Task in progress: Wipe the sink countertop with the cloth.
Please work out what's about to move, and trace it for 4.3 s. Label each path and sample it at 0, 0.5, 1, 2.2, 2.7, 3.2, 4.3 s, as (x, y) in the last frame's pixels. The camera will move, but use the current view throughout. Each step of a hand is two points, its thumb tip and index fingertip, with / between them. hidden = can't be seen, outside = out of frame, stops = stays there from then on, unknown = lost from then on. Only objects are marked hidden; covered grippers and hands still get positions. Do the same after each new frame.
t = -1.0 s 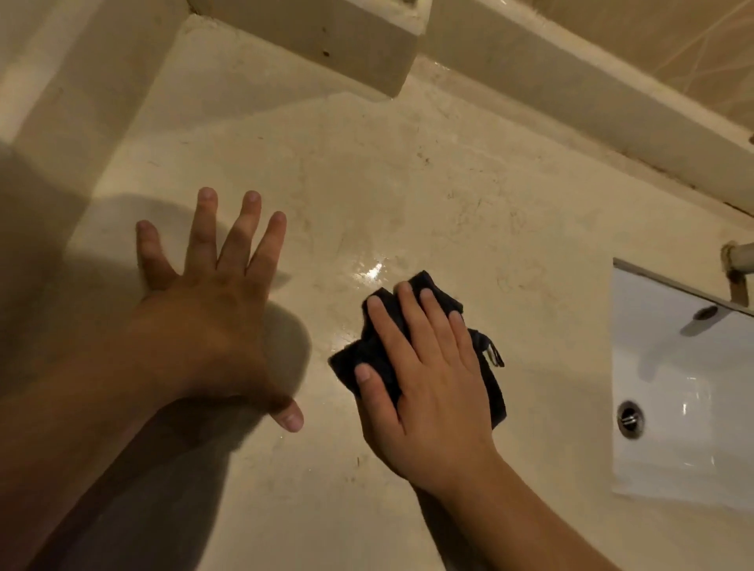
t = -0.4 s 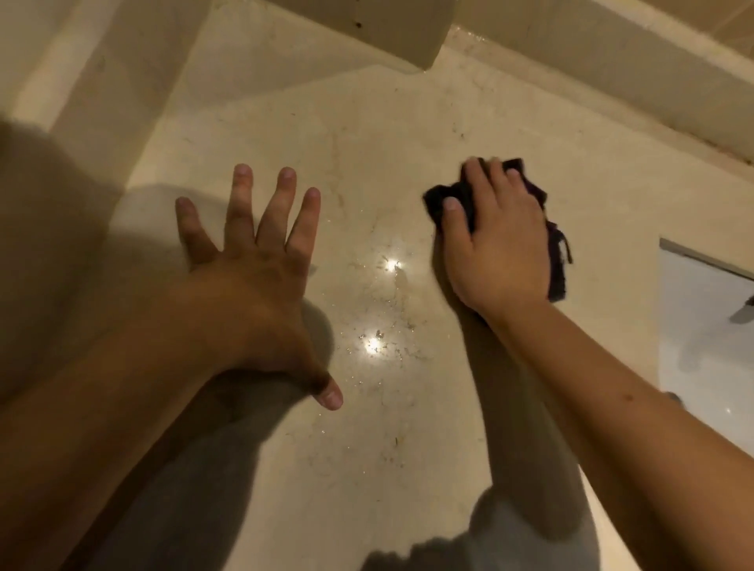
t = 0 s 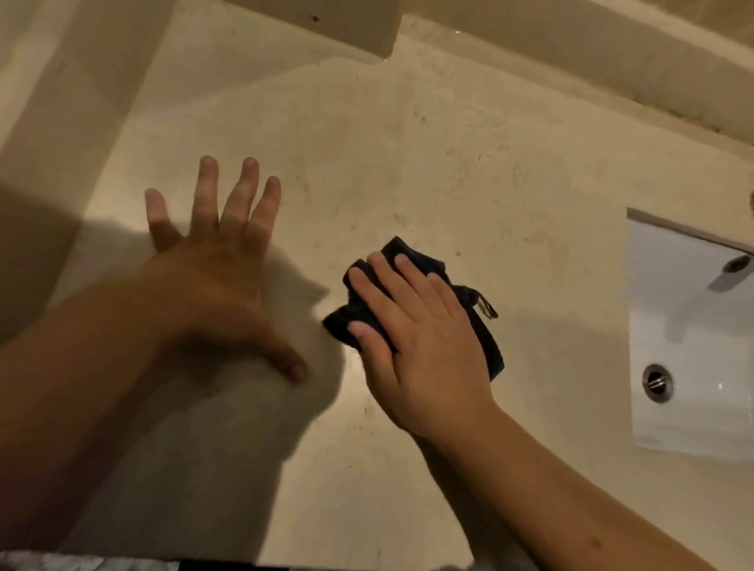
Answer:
black cleaning cloth: (412, 312) (382, 231) (412, 272) (553, 316) (446, 211) (342, 392) (440, 467)
left hand: (308, 373)/(283, 176) (329, 445)/(243, 224) (322, 449)/(244, 237) (381, 487)/(298, 282) (386, 494)/(257, 311) (368, 479)/(266, 331) outside/(314, 384)
right hand: (364, 313)/(363, 266) (404, 168)/(390, 147) (404, 273)/(410, 249) (554, 295)/(556, 288) (431, 201)/(440, 197) (305, 396)/(317, 381) (420, 481)/(422, 449)

